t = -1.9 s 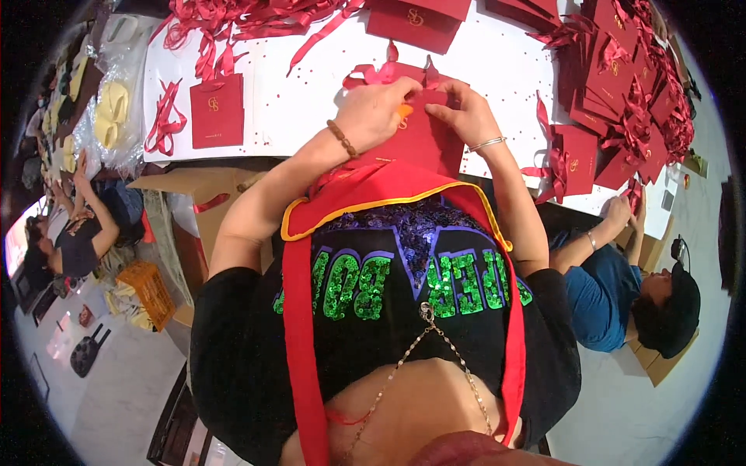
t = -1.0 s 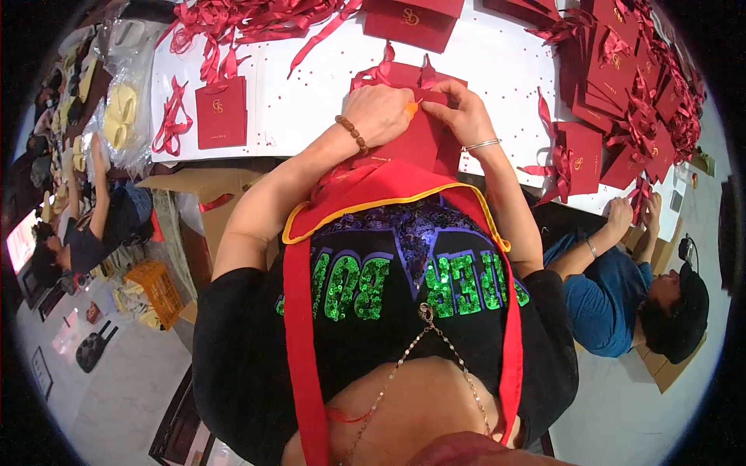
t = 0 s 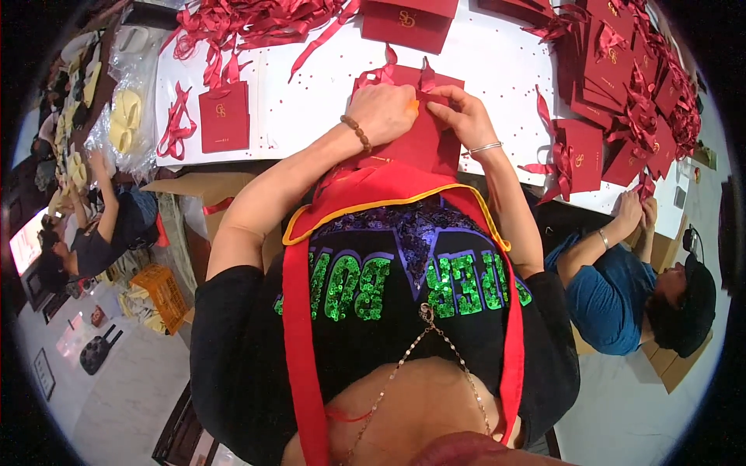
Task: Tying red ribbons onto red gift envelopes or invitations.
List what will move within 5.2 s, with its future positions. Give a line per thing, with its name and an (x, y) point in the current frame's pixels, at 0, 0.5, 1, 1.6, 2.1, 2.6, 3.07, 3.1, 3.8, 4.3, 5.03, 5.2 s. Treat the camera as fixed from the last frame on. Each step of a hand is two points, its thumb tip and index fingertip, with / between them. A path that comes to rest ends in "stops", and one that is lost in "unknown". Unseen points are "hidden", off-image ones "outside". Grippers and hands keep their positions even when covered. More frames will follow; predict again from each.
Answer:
red gift bag with gold logo: (406, 130) (402, 132) (393, 130) (388, 129) (400, 133) (383, 131) (382, 125) (382, 124) (371, 123) (381, 103) (247, 111) (217, 122)
red satin ribbon: (378, 75) (417, 89) (387, 109) (401, 97) (404, 115) (379, 134) (376, 135) (376, 135) (383, 98) (405, 71) (277, 57) (231, 81)
left hand: (413, 102)/(405, 104) (412, 104)/(414, 86) (409, 91)/(408, 99) (391, 73)/(400, 63) (377, 139)/(382, 127) (384, 60)/(382, 44) (397, 60)/(405, 59) (399, 60)/(406, 58) (375, 4)/(370, 13) (311, 49)/(320, 46) (246, 114)/(237, 91) (211, 124)/(202, 109)
right hand: (430, 106)/(428, 95) (429, 109)/(426, 97) (424, 112)/(420, 99) (427, 110)/(424, 97) (428, 108)/(426, 96) (422, 111)/(419, 99) (417, 108)/(414, 96) (418, 107)/(414, 96) (405, 134)/(405, 101) (414, 111)/(430, 82) (398, 78)/(402, 59) (398, 89)/(397, 76)

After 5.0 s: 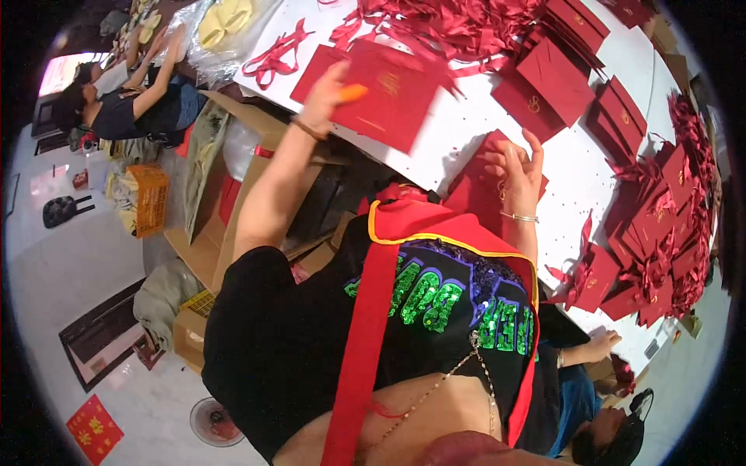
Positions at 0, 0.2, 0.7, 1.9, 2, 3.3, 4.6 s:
red gift bag with gold logo: (387, 93) (336, 78) (334, 80) (328, 79) stops
red gift bag with gold logo: (480, 181) (480, 181) (480, 181) (480, 181) (480, 181) (480, 181) (498, 176)
red satin ribbon: (408, 58) (350, 49) (350, 51) (355, 61) (355, 61) hidden hidden
red satin ribbon: (476, 70) (476, 70) (476, 70) (476, 70) (476, 70) (459, 70) (455, 101)
small bunch of red ribbons: (275, 58) (275, 58) (275, 58) (283, 42) (284, 41) (277, 37) (277, 37)
left hand: (364, 90)/(365, 64) (317, 75)/(315, 56) (316, 75)/(310, 59) (284, 40)/(275, 39) (282, 39)/(270, 36) (425, 90)/(421, 74) (491, 144)/(493, 141)
right hand: (510, 149)/(518, 135) (503, 156)/(505, 145) (502, 165)/(504, 156) (520, 167)/(523, 163) (522, 168)/(525, 164) (533, 193)/(559, 195) (499, 169)/(517, 155)

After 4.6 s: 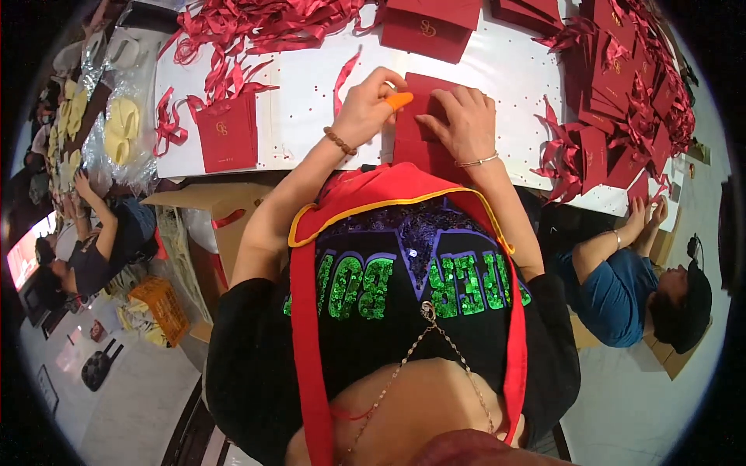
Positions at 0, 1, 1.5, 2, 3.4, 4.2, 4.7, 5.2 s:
red satin ribbon: (345, 79) (340, 83) (341, 83) (339, 83) (376, 118) (372, 104) (377, 108) (373, 101)
left hand: (404, 97)/(405, 92) (400, 97)/(402, 93) (400, 98)/(403, 94) (399, 97)/(402, 94) (400, 90)/(390, 88) (364, 25)/(363, 32) (347, 57)/(344, 53) (320, 83)/(328, 74)
right hand: (427, 114)/(438, 90) (418, 102)/(419, 87) (419, 101)/(417, 88) (418, 102)/(416, 89) (412, 111)/(415, 98) (409, 108)/(412, 97) (410, 104)/(413, 92) (412, 105)/(415, 92)

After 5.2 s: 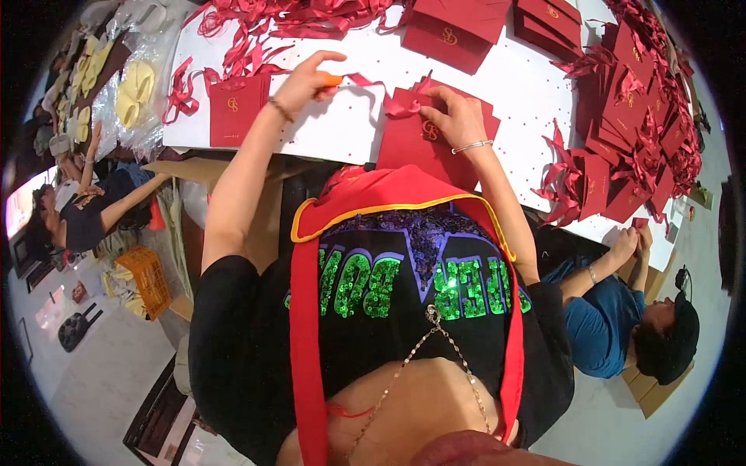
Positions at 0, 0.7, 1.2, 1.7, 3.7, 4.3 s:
red gift bag with gold logo: (427, 134) (418, 131) (422, 136) (420, 139) (411, 138) (411, 138)
red satin ribbon: (382, 98) (373, 111) (415, 79) (408, 82) (394, 116) (396, 126)
left hand: (332, 74)/(341, 66) (367, 63)/(367, 61) (410, 91)/(402, 91) (434, 118)/(437, 111) (439, 87)/(434, 91) (436, 66)/(432, 74)
right hand: (421, 107)/(426, 94) (411, 103)/(414, 88) (455, 122)/(461, 109) (445, 115)/(451, 101) (446, 123)/(448, 108) (445, 124)/(447, 109)

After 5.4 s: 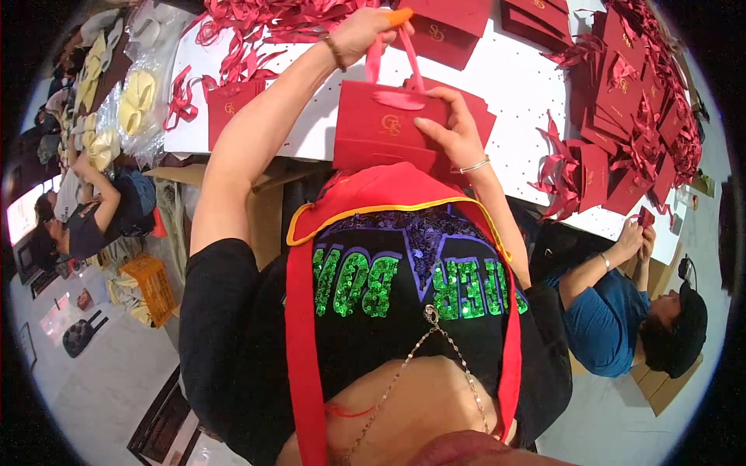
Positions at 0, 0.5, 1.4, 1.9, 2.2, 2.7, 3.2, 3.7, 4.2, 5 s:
red gift bag with gold logo: (390, 128) (378, 109) (426, 131) stops
red satin ribbon: (394, 72) (421, 55) (444, 85) stops
red satin ribbon: hidden hidden (294, 43) (329, 77) (312, 83) (314, 86) (154, 83) (169, 99) hidden hidden
red satin ribbon: hidden hidden hidden hidden hidden hidden hidden (258, 37) (246, 35) (180, 102)
left hand: (405, 15)/(411, 32) (424, 90)/(438, 82) (333, 39)/(324, 28) (353, 100)/(355, 83) (335, 98)/(343, 90) (335, 106)/(343, 99) (149, 65)/(140, 60) (261, 44)/(255, 43) (238, 30)/(243, 30) (167, 111)/(169, 114)
right hand: (418, 122)/(426, 92) (433, 103)/(445, 76) (464, 105)/(465, 106) stops

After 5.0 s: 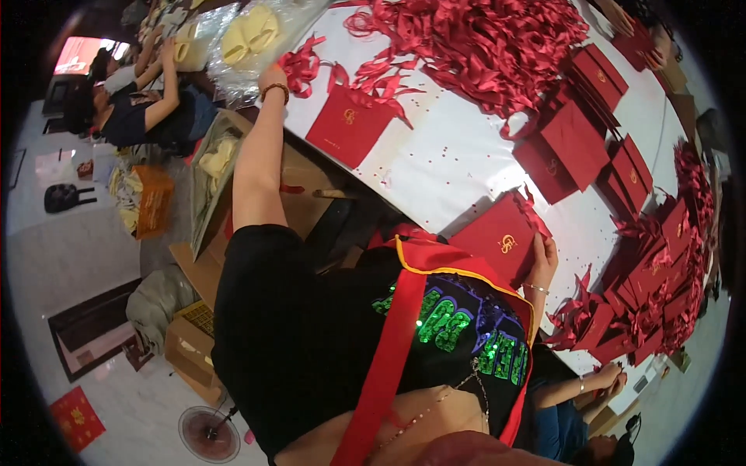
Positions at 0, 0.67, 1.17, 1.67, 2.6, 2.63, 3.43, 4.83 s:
red satin ribbon: hidden (453, 82) (453, 111) (456, 114) (291, 10) (290, 11) (306, 51) hidden
red satin ribbon: hidden hidden (442, 116) (442, 116) (442, 116) (442, 116) (442, 116) (452, 162)
left hand: (278, 64)/(276, 68) (430, 78)/(435, 75) (429, 122)/(429, 115) (440, 137)/(441, 114) outside outside (344, 62)/(343, 60) (457, 163)/(469, 158)

